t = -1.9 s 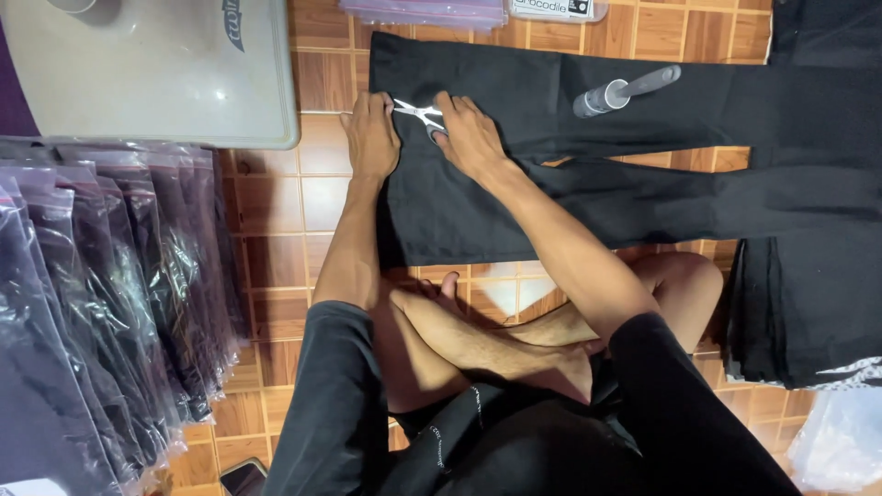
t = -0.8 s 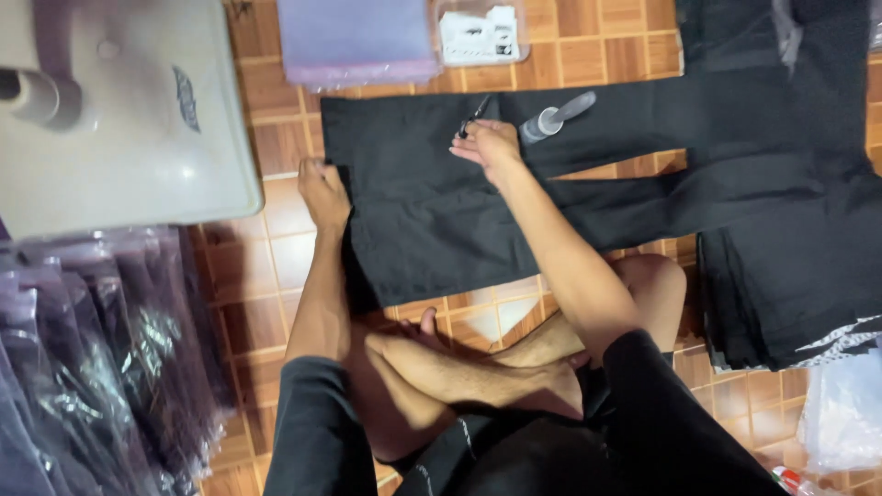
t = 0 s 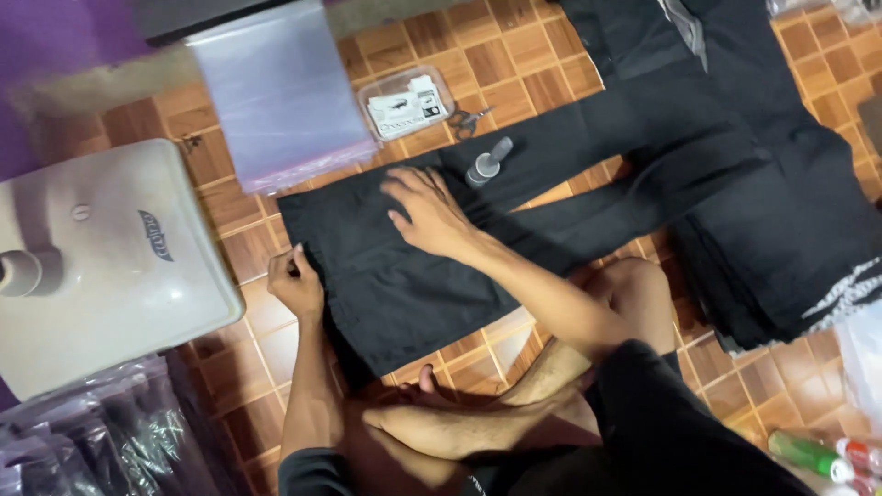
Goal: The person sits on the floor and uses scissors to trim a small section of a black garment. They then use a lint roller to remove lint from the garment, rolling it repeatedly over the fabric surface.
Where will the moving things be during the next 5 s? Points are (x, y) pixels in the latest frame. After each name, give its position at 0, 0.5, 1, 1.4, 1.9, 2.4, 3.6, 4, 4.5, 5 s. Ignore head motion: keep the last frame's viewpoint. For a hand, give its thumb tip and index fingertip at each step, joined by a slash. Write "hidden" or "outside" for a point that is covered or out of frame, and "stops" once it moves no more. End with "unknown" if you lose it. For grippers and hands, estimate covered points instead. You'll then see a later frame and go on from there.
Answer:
grey lint roller: (488, 164) (488, 164) (512, 163) (559, 177) (512, 167) (556, 81) (500, 64) stops
black trousers: (489, 220) (489, 220) (489, 220) (489, 220) (489, 220) (489, 220) (504, 216) (521, 210) (546, 247) (524, 249)
left hand: (297, 245)/(298, 252) (300, 245)/(292, 252) (298, 243)/(295, 251) (270, 273)/(253, 256) (326, 240)/(298, 219) (325, 240)/(300, 219) (314, 240)/(311, 187) (314, 252)/(309, 241) (333, 336)/(316, 335) (319, 354)/(283, 360)
right hand: (394, 212)/(383, 189) (507, 157)/(501, 123) (531, 165)/(524, 152) (568, 212)/(575, 196) (537, 208)/(539, 179) (577, 98)/(574, 83) (645, 117)/(629, 70) (687, 113)/(677, 90) (747, 160)/(740, 150) (715, 177)/(725, 172)

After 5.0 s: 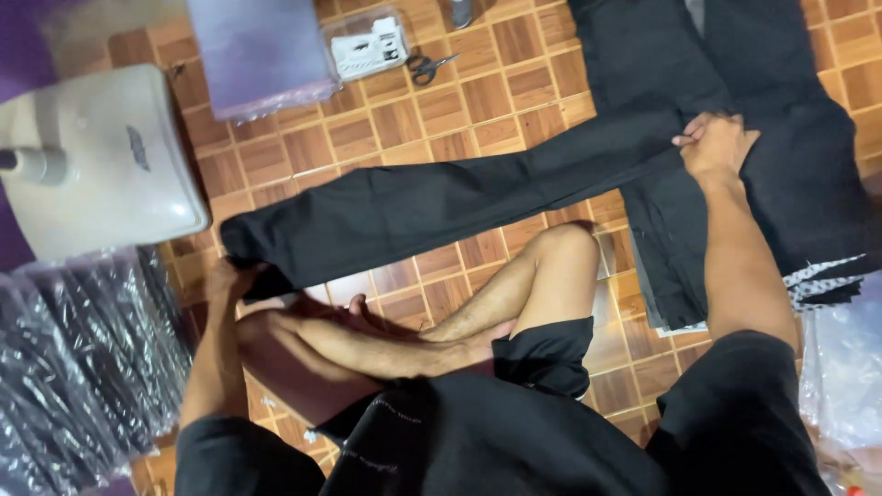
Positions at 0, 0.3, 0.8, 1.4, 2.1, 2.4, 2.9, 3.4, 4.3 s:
black trousers: (462, 197) (395, 217) (394, 218) (398, 203) (391, 203) (395, 197) (369, 204) (354, 217) (351, 215)
left hand: (268, 267)/(240, 267) (236, 279)/(225, 278) (330, 211)/(332, 185) (312, 197)/(302, 166) (233, 277)/(203, 289) (208, 267)/(190, 258) (164, 286)/(115, 257) (215, 271)/(213, 263) (312, 269)/(317, 269)
right hand: (673, 144)/(683, 139) (607, 173)/(613, 167) (620, 146)/(625, 145) (611, 170)/(616, 165) (578, 172)/(601, 158) (579, 171)/(598, 159) (562, 161)/(580, 153) (578, 155)/(586, 160) (583, 172)/(588, 170)

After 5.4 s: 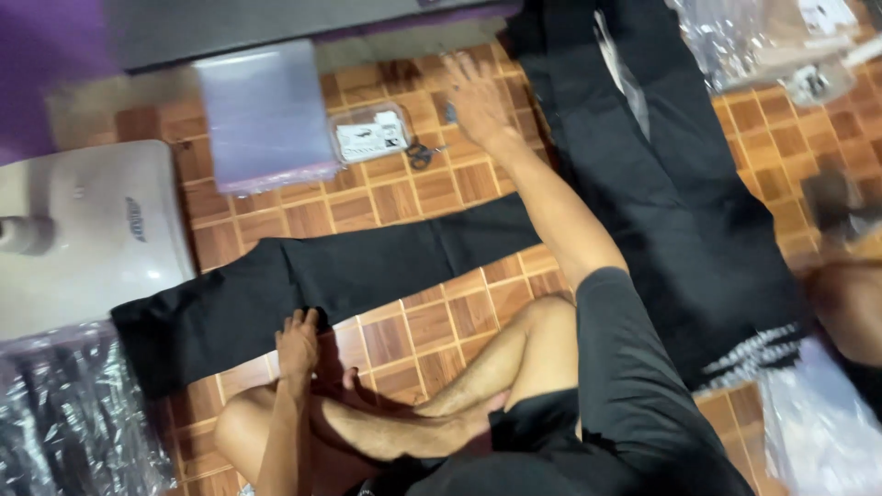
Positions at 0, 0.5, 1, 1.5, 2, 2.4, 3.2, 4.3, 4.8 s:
grey lint roller: (451, 110) (500, 145) (405, 292) (489, 239) (537, 213) (534, 211) (513, 233) (541, 207) (475, 255)
left hand: (306, 332)/(316, 312) (327, 343)/(323, 306) (360, 355)/(350, 316) (359, 358)/(351, 321) (416, 331)/(407, 311) (475, 338)/(461, 302) (385, 346)/(364, 312) stops
right hand: (472, 106)/(444, 83) (496, 177)/(510, 180) (426, 333)/(435, 319) (503, 277)/(512, 267) (545, 252)/(553, 242) (540, 255)/(553, 236) (520, 269)/(530, 261) (538, 250)/(543, 237) (499, 289)/(498, 281)

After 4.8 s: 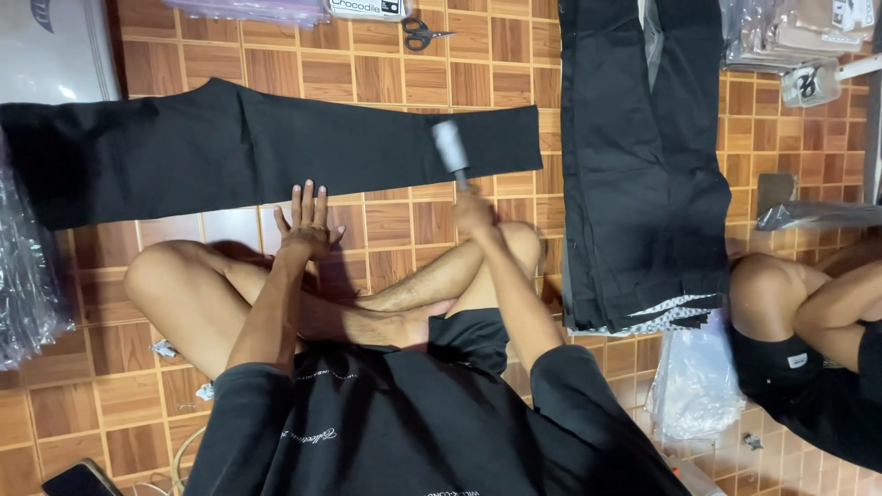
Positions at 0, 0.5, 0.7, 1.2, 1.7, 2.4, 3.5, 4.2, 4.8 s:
grey lint roller: (453, 160) (480, 155) (398, 188) (511, 197) (459, 177) (420, 176) (513, 177) (479, 121) (541, 109)
left hand: (343, 227)/(322, 190) (345, 228)/(324, 191) (346, 226)/(324, 189) (344, 227)/(323, 190) (345, 226)/(324, 190) (345, 226)/(324, 190) (344, 226)/(323, 187) (345, 222)/(323, 183) (386, 176)/(373, 159)
right hand: (470, 200)/(470, 192) (483, 202)/(485, 191) (422, 231)/(429, 219) (467, 209)/(467, 210) (432, 225)/(442, 222) (426, 220)/(434, 213) (481, 189)/(474, 191) (470, 161)/(471, 163) (538, 143)/(544, 146)

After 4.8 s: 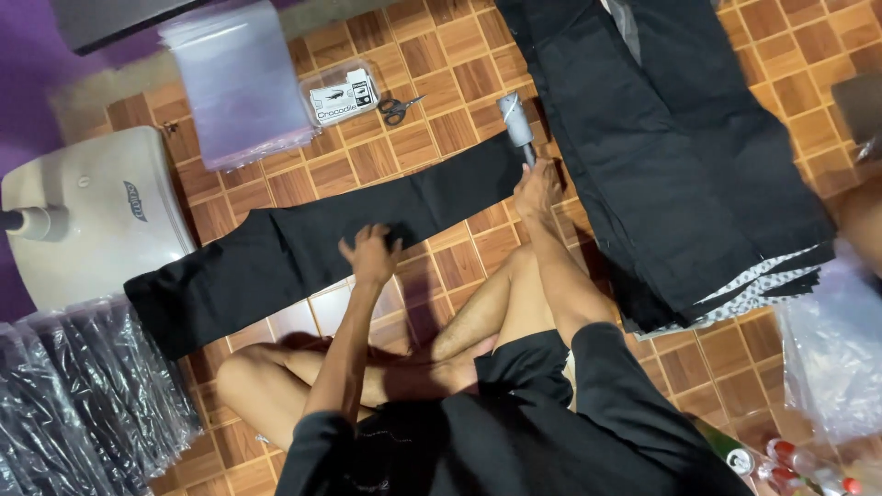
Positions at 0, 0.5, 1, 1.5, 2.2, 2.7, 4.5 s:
grey lint roller: (520, 132) (523, 140) (522, 135) (524, 132) (462, 167) (525, 145) (376, 252)
left hand: (399, 243)/(385, 232) (457, 152)/(448, 149) (449, 142)/(444, 141) (436, 148)/(418, 85) (430, 250)/(407, 228) (430, 252)/(407, 231) (359, 302)/(337, 284)
right hand: (528, 164)/(538, 163) (525, 168)/(534, 170) (526, 164)/(534, 164) (529, 162)/(535, 165) (482, 210)/(489, 198) (527, 183)/(533, 182) (400, 285)/(400, 286)

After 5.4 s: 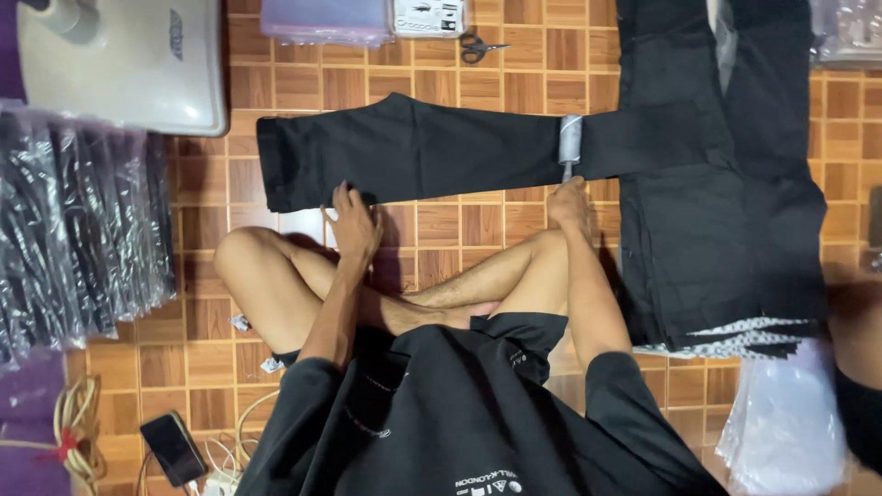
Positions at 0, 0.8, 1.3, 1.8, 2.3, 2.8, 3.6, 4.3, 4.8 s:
grey lint roller: (569, 150) (507, 171) (352, 197) (552, 158) (502, 173) (316, 195) (422, 101) (290, 140) (280, 141)
left hand: (378, 210)/(354, 188) (344, 226)/(339, 221) (296, 184)/(263, 174) (289, 188)/(275, 183) (274, 184)/(264, 188) (279, 189)/(273, 184) (260, 189)/(257, 188) (271, 207)/(254, 193) (267, 205)/(248, 194)
right hand: (558, 192)/(583, 180) (508, 205)/(511, 213) (363, 243)/(369, 244) (544, 195)/(545, 199) (494, 205)/(504, 207) (340, 233)/(351, 227) (422, 139)/(432, 144) (324, 151)/(321, 140) (315, 155)/(311, 145)

